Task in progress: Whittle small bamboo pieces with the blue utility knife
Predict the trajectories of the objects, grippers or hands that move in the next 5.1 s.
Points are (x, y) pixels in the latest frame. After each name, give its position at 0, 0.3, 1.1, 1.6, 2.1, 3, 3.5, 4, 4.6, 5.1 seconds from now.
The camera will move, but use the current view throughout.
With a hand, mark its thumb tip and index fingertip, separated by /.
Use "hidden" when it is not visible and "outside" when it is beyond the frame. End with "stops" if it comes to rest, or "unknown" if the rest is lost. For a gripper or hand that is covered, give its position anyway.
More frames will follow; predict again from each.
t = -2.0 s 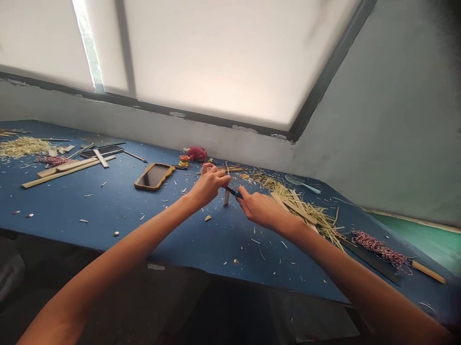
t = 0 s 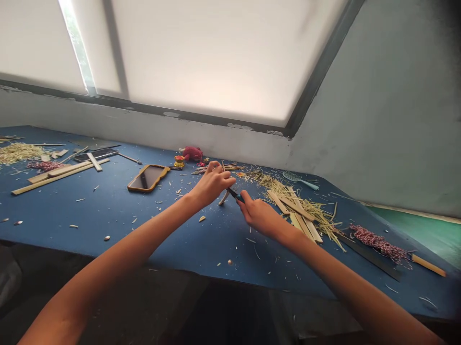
blue utility knife: (237, 196) (235, 190) (238, 195) (254, 203) (258, 204) (269, 208) (257, 204) (256, 201) (252, 181) (250, 185)
small bamboo piece: (224, 197) (224, 195) (224, 196) (225, 179) (224, 183) (223, 196) (223, 188) (225, 183) stops
left hand: (225, 180)/(227, 188) (215, 181)/(222, 186) (226, 181)/(228, 187) (226, 188)/(225, 185) (220, 186)/(218, 193) (222, 196)/(216, 206) (223, 187)/(220, 198) (228, 182)/(226, 194) (228, 179)/(226, 193) (228, 177)/(225, 191)
right hand: (238, 203)/(240, 202) (234, 196)/(238, 197) (236, 200)/(237, 200) (240, 184)/(240, 190) (242, 186)/(240, 196) (248, 198)/(247, 207) (242, 189)/(240, 200) (242, 187)/(235, 193) (246, 190)/(243, 189) (244, 192)/(241, 188)

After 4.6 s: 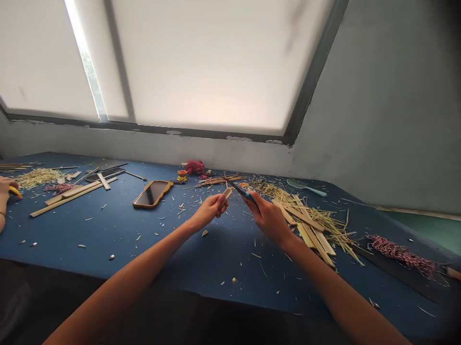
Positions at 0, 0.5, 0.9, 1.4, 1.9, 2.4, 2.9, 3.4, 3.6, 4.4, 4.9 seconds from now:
blue utility knife: (247, 196) (246, 199) (246, 201) (254, 194) (258, 226) stops
small bamboo piece: (226, 194) (226, 194) (229, 194) (210, 181) (233, 199) (242, 211) (244, 212) (238, 203) (234, 202) (239, 221) (235, 232)
long flat bamboo strip: (305, 218) (305, 218) (305, 218) (305, 218) (305, 218) (305, 218) (305, 218) (305, 218) (305, 218) (302, 209) (252, 216)
left hand: (228, 193)/(228, 206) (228, 191)/(226, 204) (229, 193)/(225, 206) (212, 178)/(216, 192) (230, 194)/(222, 214) (238, 202)/(228, 223) (238, 204)/(228, 225) (233, 198)/(237, 212) (235, 203)/(232, 207) (242, 229)/(235, 224) (236, 231)/(223, 241)
right hand: (247, 203)/(245, 201) (245, 204)/(242, 200) (246, 202)/(249, 206) (253, 198)/(260, 203) (250, 199)/(242, 212) (241, 203)/(246, 217) (246, 199)/(243, 218) (257, 195)/(255, 185) (267, 185)/(262, 181) (298, 204)/(301, 211) (260, 186)/(258, 207)

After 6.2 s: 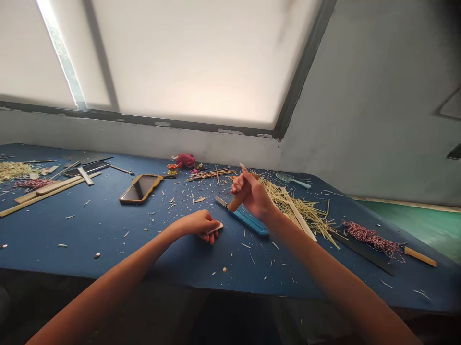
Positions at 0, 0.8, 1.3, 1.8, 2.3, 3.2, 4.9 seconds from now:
small bamboo piece: (215, 228) (226, 225) (230, 237) stops
left hand: (227, 226)/(216, 238) (232, 225)/(225, 236) (230, 221)/(231, 219) (235, 228)/(242, 198) (240, 242)/(253, 225) (240, 233)/(250, 229) (278, 185)/(291, 165)
right hand: (245, 166)/(245, 184) (272, 196)/(276, 183) (286, 180)/(248, 175) (288, 187)/(249, 177) (284, 188)/(250, 178) (288, 195)/(253, 181) unknown

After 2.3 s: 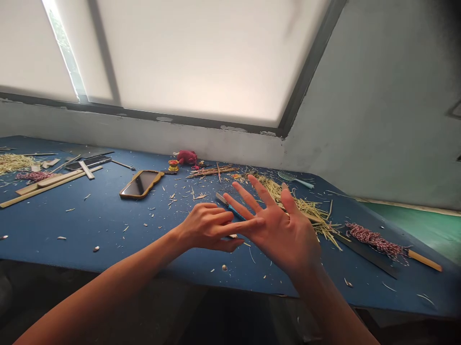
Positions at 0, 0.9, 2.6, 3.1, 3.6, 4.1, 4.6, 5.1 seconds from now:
blue utility knife: (238, 213) (238, 213) (238, 213) (238, 213) (238, 213) (238, 213) (241, 212) (257, 171)
small bamboo piece: (233, 236) (233, 236) (233, 236) (233, 236) (233, 236) (233, 236) (224, 233) (217, 176)
left hand: (240, 239)/(254, 222) (241, 230)/(251, 226) (283, 182)/(297, 161) (242, 158)/(255, 156) unknown

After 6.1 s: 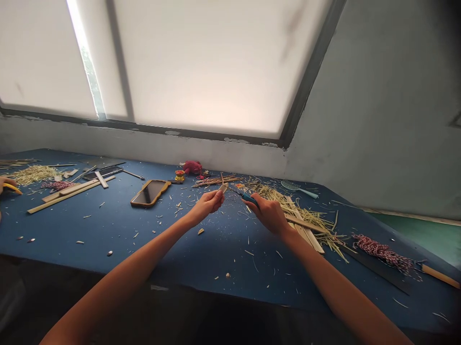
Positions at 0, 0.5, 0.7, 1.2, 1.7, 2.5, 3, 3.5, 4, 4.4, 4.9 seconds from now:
blue utility knife: (249, 198) (254, 200) (254, 198) (285, 180) (251, 199) (243, 205) (241, 206) (240, 207) (240, 208) (246, 209) (300, 180)
small bamboo piece: (223, 189) (228, 192) (227, 192) (204, 182) (216, 193) (219, 197) (217, 196) (219, 198) (221, 200) (228, 204) (231, 197)
left hand: (227, 189)/(222, 202) (226, 195)/(220, 206) (227, 194)/(222, 202) (201, 182)/(196, 193) (216, 195)/(211, 207) (218, 200)/(215, 212) (216, 199)/(214, 211) (216, 200)/(215, 214) (220, 201)/(215, 217) (224, 205)/(217, 220) unknown
right hand: (246, 203)/(250, 203) (250, 203)/(251, 203) (247, 201)/(250, 201) (284, 183)/(289, 184) (247, 204)/(252, 203) (238, 212)/(246, 208) (244, 211)/(241, 206) (241, 213)/(241, 209) (237, 216)/(241, 213) (240, 213)/(246, 213) (283, 184)/(284, 188)

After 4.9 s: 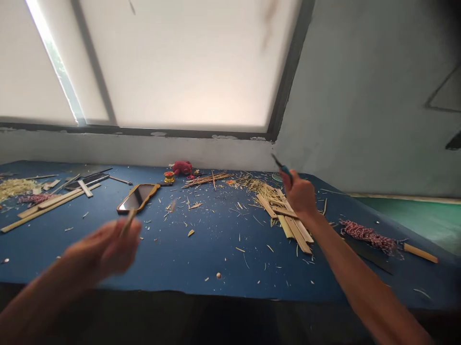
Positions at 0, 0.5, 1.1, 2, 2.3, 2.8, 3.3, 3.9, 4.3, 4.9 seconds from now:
blue utility knife: (285, 171) (250, 190) (242, 198) (237, 201) (237, 201) (234, 202) (238, 197) (239, 190) (254, 189) (236, 203)
right hand: (270, 176)/(272, 180) (247, 195)/(251, 194) (238, 202)/(244, 201) (233, 208)/(241, 206) (233, 207)/(240, 205) (229, 206)/(237, 207) (233, 201)/(241, 199) (244, 190)/(251, 189) (250, 191)/(256, 192) (232, 208)/(241, 206)

